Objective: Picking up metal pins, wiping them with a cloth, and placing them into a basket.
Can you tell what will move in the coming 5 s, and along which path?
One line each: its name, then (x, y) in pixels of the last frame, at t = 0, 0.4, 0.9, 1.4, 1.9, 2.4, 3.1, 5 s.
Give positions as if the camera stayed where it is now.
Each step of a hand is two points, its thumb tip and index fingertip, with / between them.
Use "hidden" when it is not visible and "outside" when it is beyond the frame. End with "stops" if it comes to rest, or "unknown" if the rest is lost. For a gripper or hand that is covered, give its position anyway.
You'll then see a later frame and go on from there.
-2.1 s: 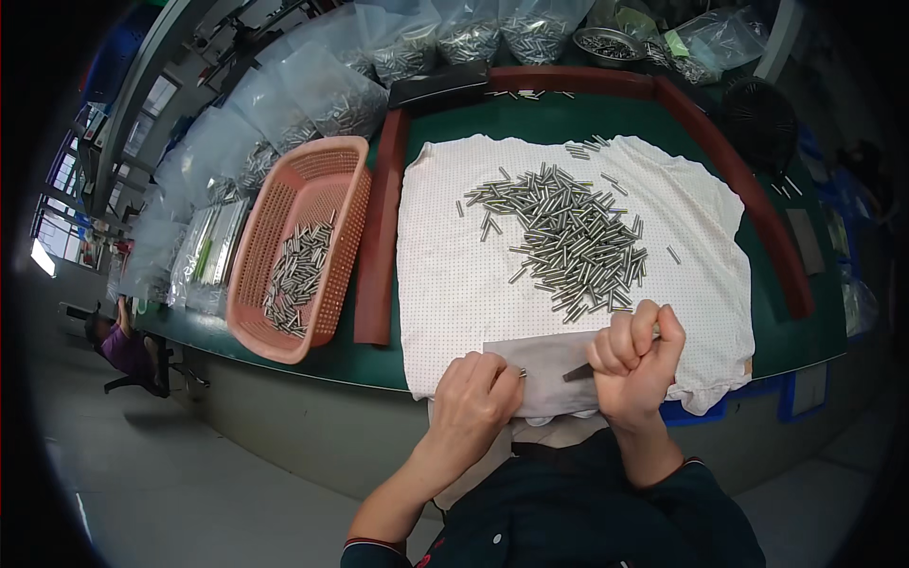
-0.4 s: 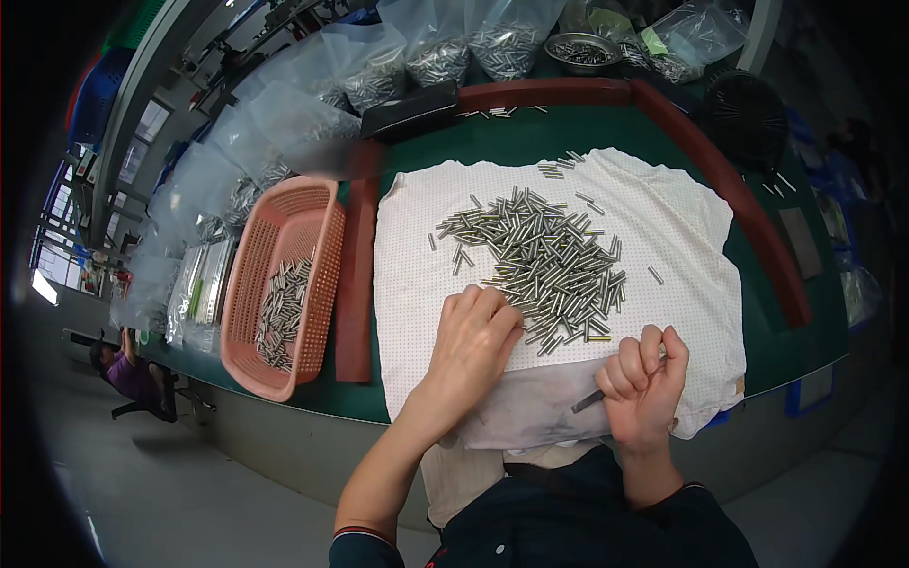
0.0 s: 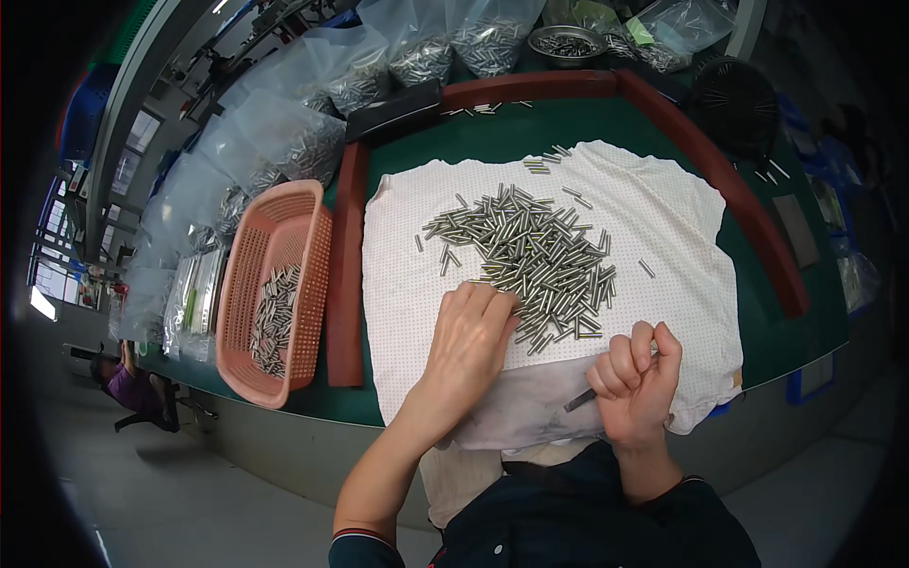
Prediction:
flat metal hand tool: (584, 398) (584, 398) (584, 399) (583, 399) (583, 399) (554, 401) (507, 403) (493, 398)
small bunch of metal pins: hidden (492, 323) (490, 324) (518, 336) hidden hidden (479, 408) (488, 402)
left hand: (505, 321)/(507, 311) (481, 332)/(483, 321) (484, 336)/(483, 326) (507, 342)/(509, 334) (523, 337)/(535, 327) (533, 336)/(544, 325) (470, 420)/(473, 405) (474, 412)/(478, 404)

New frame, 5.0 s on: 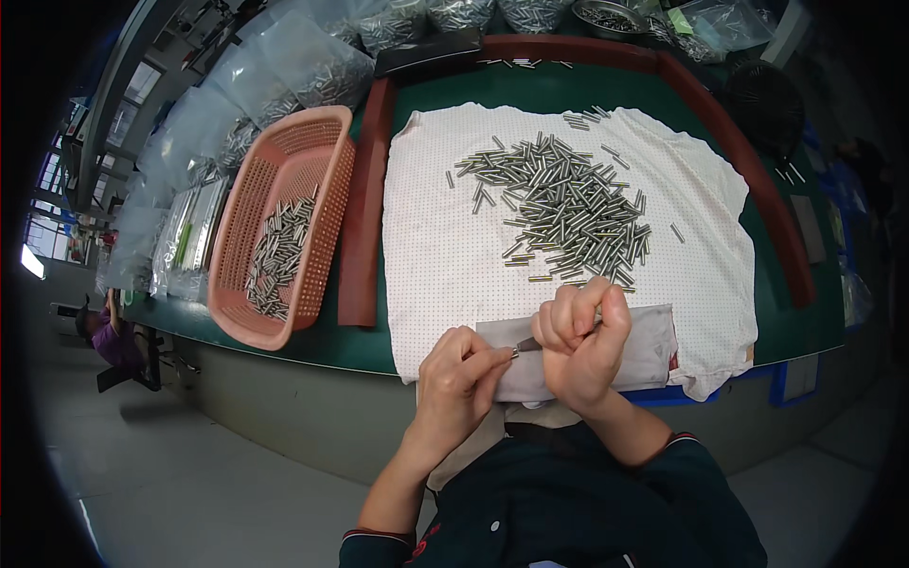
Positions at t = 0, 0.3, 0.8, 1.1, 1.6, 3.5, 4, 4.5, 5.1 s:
flat metal hand tool: (530, 344) (525, 345) (561, 351) (582, 354) (617, 347) hidden hidden hidden (616, 351)
small bunch of metal pins: (513, 352) (512, 355) (509, 355) (507, 356) (486, 322) hidden hidden hidden hidden
small bunch of metal pins: hidden hidden hidden hidden hidden (531, 282) (533, 276) (508, 281) (481, 286)
left hand: (495, 364)/(503, 353) (497, 364)/(501, 355) (498, 367)/(503, 356) (497, 365)/(499, 355) (479, 331)/(481, 320) (516, 292)/(520, 283) (522, 287)/(525, 278) (557, 287)/(562, 276) (462, 288)/(465, 280)
right hand: (602, 288)/(580, 330) (596, 289)/(572, 332) (563, 330)/(536, 362) (673, 294)/(643, 342) (693, 280)/(679, 321) unknown

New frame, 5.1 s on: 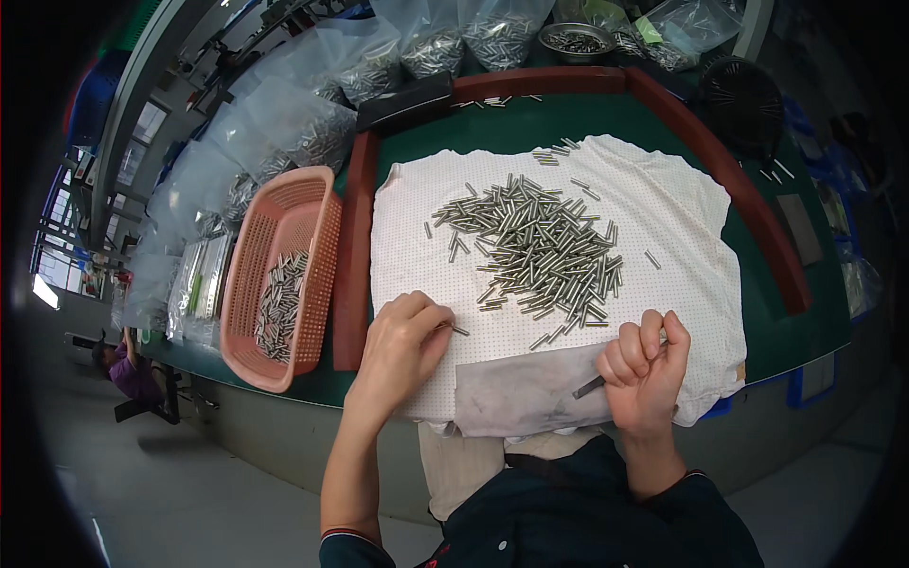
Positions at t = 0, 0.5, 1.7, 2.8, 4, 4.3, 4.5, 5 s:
flat metal hand tool: (591, 385) hidden (495, 389) (499, 391) (598, 380) stops
small bunch of metal pins: (459, 329) (451, 327) (491, 396) (491, 394) (473, 374) (469, 369) (443, 352) (435, 353)
left hand: (441, 333)/(443, 325) (445, 334)/(441, 328) (476, 407)/(478, 393) (479, 405)/(478, 396) (476, 405)/(475, 399) (460, 381)/(459, 368) (429, 356)/(443, 339) (419, 357)/(431, 338)

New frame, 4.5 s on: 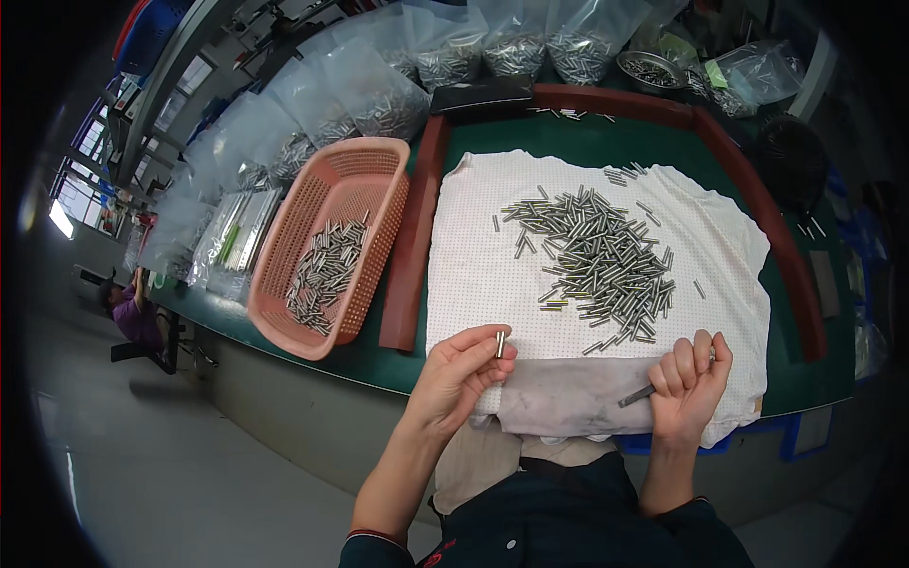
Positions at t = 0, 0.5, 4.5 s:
left hand: (487, 345)/(501, 332) (477, 345)/(490, 328) (490, 306)/(492, 296)

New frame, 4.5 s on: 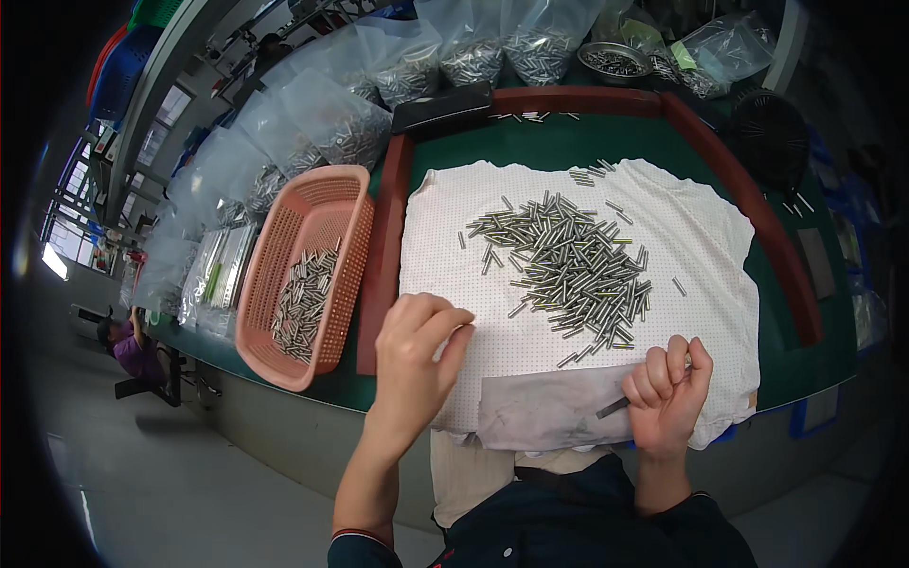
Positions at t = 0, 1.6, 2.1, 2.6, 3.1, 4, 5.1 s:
left hand: (452, 330)/(451, 320) (556, 292)/(564, 282) (501, 319)/(509, 309) (484, 336)/(492, 325) (489, 287)/(496, 278) (501, 258)/(505, 250) (535, 267)/(539, 257)

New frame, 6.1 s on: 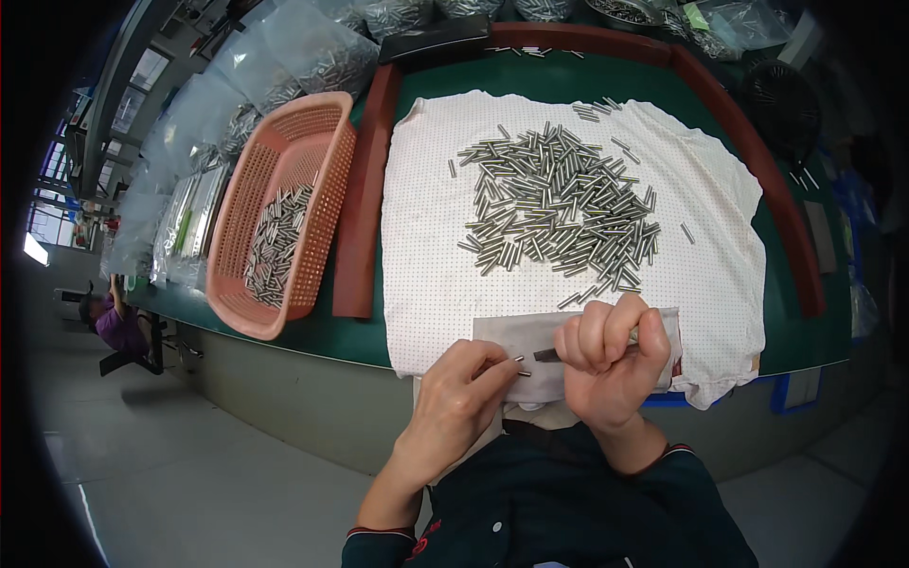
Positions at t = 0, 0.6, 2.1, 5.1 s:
left hand: (504, 380)/(512, 364) (501, 381)/(511, 362) (502, 379)/(509, 369) (462, 255)/(464, 252)
right hand: (646, 308)/(608, 353) (616, 295)/(584, 344) (559, 356)/(545, 384) unknown

